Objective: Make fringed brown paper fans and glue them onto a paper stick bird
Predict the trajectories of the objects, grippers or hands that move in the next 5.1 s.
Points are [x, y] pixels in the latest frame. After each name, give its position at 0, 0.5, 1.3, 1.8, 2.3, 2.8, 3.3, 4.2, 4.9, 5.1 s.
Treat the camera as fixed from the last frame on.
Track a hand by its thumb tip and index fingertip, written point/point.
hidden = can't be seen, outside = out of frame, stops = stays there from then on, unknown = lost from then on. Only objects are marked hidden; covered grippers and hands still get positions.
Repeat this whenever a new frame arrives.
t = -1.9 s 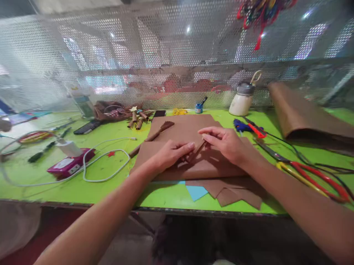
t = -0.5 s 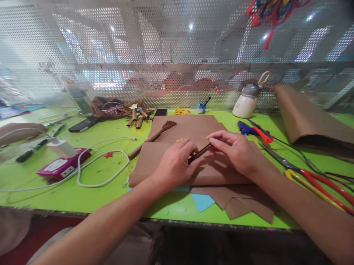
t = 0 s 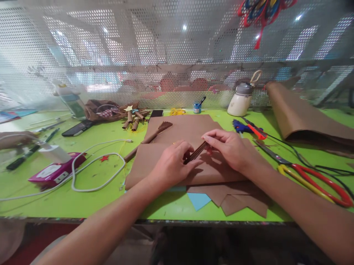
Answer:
pleated brown paper strip: [196, 152] [196, 153] [192, 144] [185, 140] [184, 137] [176, 136] [172, 134] [169, 129] stops
scissors with red and yellow handles: [299, 171] [299, 171] [299, 171] [299, 171] [299, 171] [291, 171] [285, 173] [220, 177] stops
left hand: [201, 161]/[191, 156] [201, 163]/[192, 158] [193, 149]/[188, 152] [187, 145]/[184, 147] [187, 144]/[183, 141] [183, 142]/[179, 142] [176, 136]/[175, 138] [173, 133]/[173, 131] [175, 135]/[174, 133] [175, 134]/[174, 134]
right hand: [206, 139]/[203, 141] [205, 138]/[203, 142] [211, 129]/[206, 131] [198, 154]/[197, 159] [290, 152]/[282, 152] [306, 180]/[285, 164] [280, 187]/[258, 156] [209, 178]/[211, 164] [209, 179]/[210, 164] [211, 180]/[209, 166]

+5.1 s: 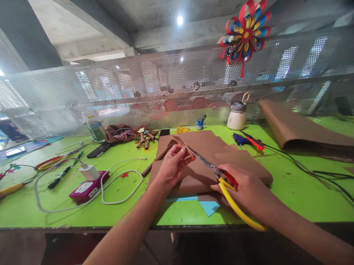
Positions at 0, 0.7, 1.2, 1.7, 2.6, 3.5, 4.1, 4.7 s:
pleated brown paper strip: [183, 145] [183, 146] [184, 146] [187, 150] [193, 154] [196, 160] [199, 163] [199, 164]
left hand: [187, 149]/[186, 149] [186, 149]/[185, 150] [186, 150]/[185, 151] [184, 148]/[185, 148] [189, 151]/[187, 153] [192, 154]/[189, 155] [194, 156]/[192, 156] [194, 155]/[192, 157]

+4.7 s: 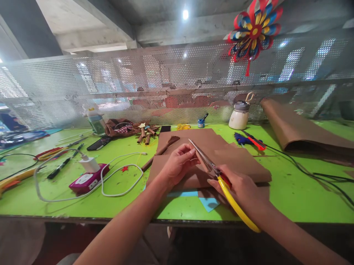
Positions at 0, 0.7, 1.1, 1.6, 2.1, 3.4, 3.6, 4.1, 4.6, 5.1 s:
pleated brown paper strip: [201, 160] [194, 163] [196, 160] [205, 162] [206, 162] [198, 150] hidden hidden hidden hidden
scissors with red and yellow handles: [223, 181] [261, 156] [276, 165] stops
left hand: [196, 152]/[194, 153] [195, 155]/[194, 155] [200, 156]/[198, 154] [208, 163]/[207, 161] [209, 164]/[206, 167] [193, 153]/[191, 157] [165, 142]/[163, 146] [156, 157]/[157, 158] [156, 156]/[155, 155] [155, 151]/[154, 153]
right hand: [214, 181]/[213, 175] [255, 157]/[259, 151] [268, 163]/[267, 157] [234, 172]/[238, 175] [212, 157]/[214, 164] [212, 157]/[209, 156] [208, 170]/[205, 169] [208, 173]/[205, 173] stops

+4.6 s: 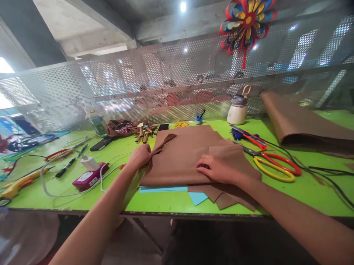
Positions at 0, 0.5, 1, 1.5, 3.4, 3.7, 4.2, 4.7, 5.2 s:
small brown paper square: [213, 192] [213, 192] [213, 192] [213, 192] [230, 141] [199, 147] [202, 163] [207, 173] [194, 168]
left hand: [151, 154]/[150, 153] [149, 150]/[150, 151] [196, 152]/[197, 154] [207, 167]/[205, 166] [205, 175]/[206, 176] [194, 155]/[202, 145] [197, 155]/[198, 156] [202, 163]/[200, 163] [200, 164]/[205, 165]
right hand: [199, 169]/[198, 170] [199, 168]/[198, 169] [202, 160]/[200, 163] [244, 194]/[243, 195] [230, 144]/[227, 143] [202, 138]/[205, 142] [211, 134]/[210, 140] [202, 154]/[206, 157] [203, 161]/[198, 157]

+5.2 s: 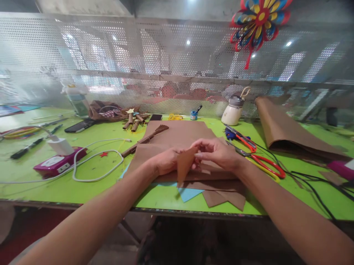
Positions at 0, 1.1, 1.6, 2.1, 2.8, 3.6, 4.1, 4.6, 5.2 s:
small brown paper square: [186, 164] [198, 163] [198, 163] [198, 163] [198, 167] [197, 145] [194, 155] [198, 165] [195, 160]
left hand: [194, 160]/[199, 162] [193, 151]/[188, 150] [194, 151]/[189, 149] [189, 145]/[189, 150] [196, 154]/[195, 161] [193, 153]/[195, 151] [190, 147]/[187, 148] [195, 153]/[192, 152] [190, 150]/[187, 148]
right hand: [198, 157]/[193, 152] [199, 151]/[196, 146] [199, 150]/[197, 146] [199, 151]/[197, 149] [198, 153]/[197, 151] [205, 140]/[208, 136] [207, 138]/[210, 145] [200, 151]/[201, 150] [201, 150]/[197, 147]

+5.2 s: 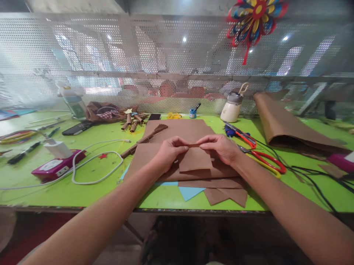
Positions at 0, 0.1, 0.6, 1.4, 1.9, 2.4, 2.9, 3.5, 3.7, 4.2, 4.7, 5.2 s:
small brown paper square: [195, 158] [195, 159] [196, 163] [199, 166] [201, 165] [201, 166] [205, 163] [209, 162] [209, 162] [203, 167] stops
left hand: [190, 149]/[187, 146] [189, 147]/[187, 147] [196, 151]/[194, 157] [197, 152]/[192, 162] [197, 152]/[191, 162] [197, 152]/[192, 162] [199, 153]/[196, 158] [200, 153]/[197, 161] [199, 153]/[194, 158] stops
right hand: [201, 148]/[197, 145] [201, 148]/[197, 146] [200, 151]/[196, 150] [201, 151]/[198, 150] [199, 149]/[202, 153] [201, 147]/[206, 154] [200, 148]/[202, 150] [204, 146]/[209, 149] [205, 146]/[209, 148] [200, 149]/[206, 152] stops

